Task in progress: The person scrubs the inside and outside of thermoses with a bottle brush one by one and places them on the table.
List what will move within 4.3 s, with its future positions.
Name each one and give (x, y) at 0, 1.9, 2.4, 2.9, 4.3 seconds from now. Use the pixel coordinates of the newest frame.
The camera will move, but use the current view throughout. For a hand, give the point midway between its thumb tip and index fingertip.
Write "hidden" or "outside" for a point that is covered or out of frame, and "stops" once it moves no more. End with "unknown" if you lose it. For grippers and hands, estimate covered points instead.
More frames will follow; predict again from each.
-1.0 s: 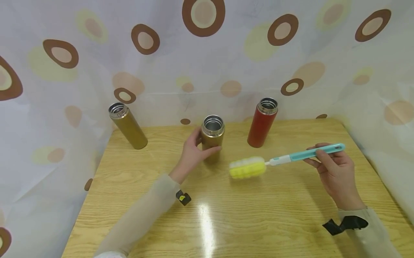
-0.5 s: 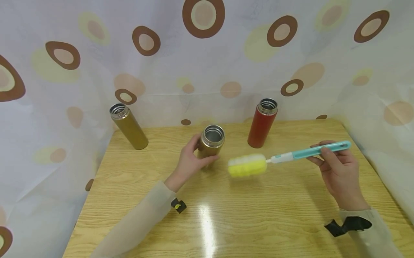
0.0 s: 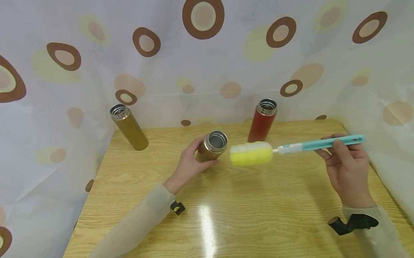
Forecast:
teal bottle brush with yellow sponge: (299, 148) (292, 133) (287, 132) (281, 131) (270, 131)
right hand: (334, 138) (329, 122) unknown

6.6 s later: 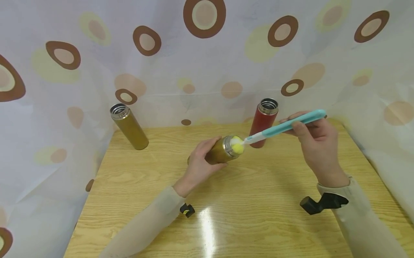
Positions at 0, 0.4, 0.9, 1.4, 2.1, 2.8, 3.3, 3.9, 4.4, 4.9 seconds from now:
teal bottle brush with yellow sponge: (264, 134) (262, 136) (258, 139) (239, 148) (249, 142) (248, 143) (244, 146) (252, 142) (239, 149) (250, 143)
right hand: (292, 121) (291, 122) (284, 128) (262, 138) (279, 129) (278, 129) (273, 134) (283, 129) (268, 137) (281, 129)

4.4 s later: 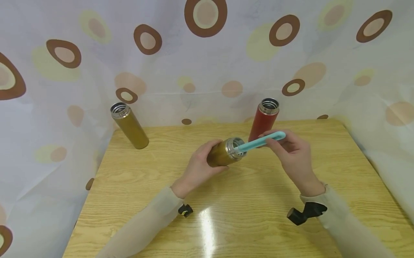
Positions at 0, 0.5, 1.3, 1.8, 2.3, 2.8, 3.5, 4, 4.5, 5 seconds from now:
teal bottle brush with yellow sponge: (240, 148) (251, 143) (248, 143) (244, 145) (245, 144) (240, 148) (253, 142) (252, 141) (247, 143) (244, 146)
right hand: (269, 137) (283, 129) (281, 130) (276, 131) (279, 130) (272, 134) (290, 128) (287, 128) (282, 129) (279, 134)

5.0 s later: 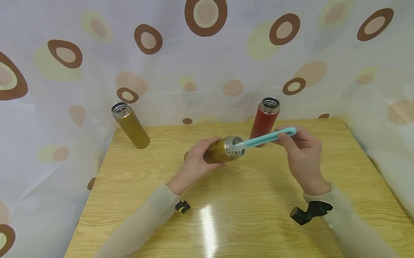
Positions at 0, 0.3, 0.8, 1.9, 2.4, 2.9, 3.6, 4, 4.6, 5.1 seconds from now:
teal bottle brush with yellow sponge: (245, 145) (244, 146) (244, 145) (236, 151) (248, 145) (237, 150) (237, 150) (250, 144) (239, 149) (247, 141)
right hand: (280, 132) (280, 134) (279, 133) (265, 142) (282, 131) (269, 137) (270, 137) (285, 128) (272, 135) (281, 126)

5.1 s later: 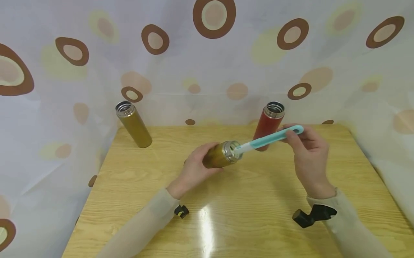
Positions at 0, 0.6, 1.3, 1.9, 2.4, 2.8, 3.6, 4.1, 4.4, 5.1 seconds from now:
teal bottle brush with yellow sponge: (251, 145) (246, 148) (238, 153) (249, 148) (242, 152) (253, 146) (253, 148) (239, 155) (248, 151) (242, 154)
right hand: (286, 131) (280, 135) (270, 142) (285, 136) (276, 140) (289, 134) (289, 135) (274, 144) (286, 138) (278, 144)

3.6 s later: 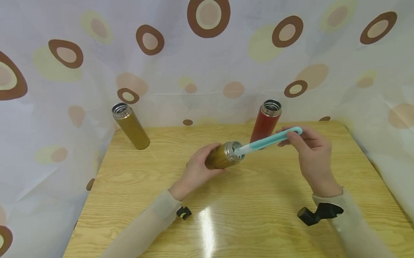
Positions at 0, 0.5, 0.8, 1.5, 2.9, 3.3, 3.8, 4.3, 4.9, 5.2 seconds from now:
teal bottle brush with yellow sponge: (251, 147) (237, 153) (246, 150) (240, 153) (256, 147) (239, 154) (254, 148) (240, 153) (252, 148) (241, 153)
right hand: (286, 132) (271, 142) (284, 136) (275, 142) (294, 134) (272, 143) (292, 134) (275, 141) (290, 134) (275, 140)

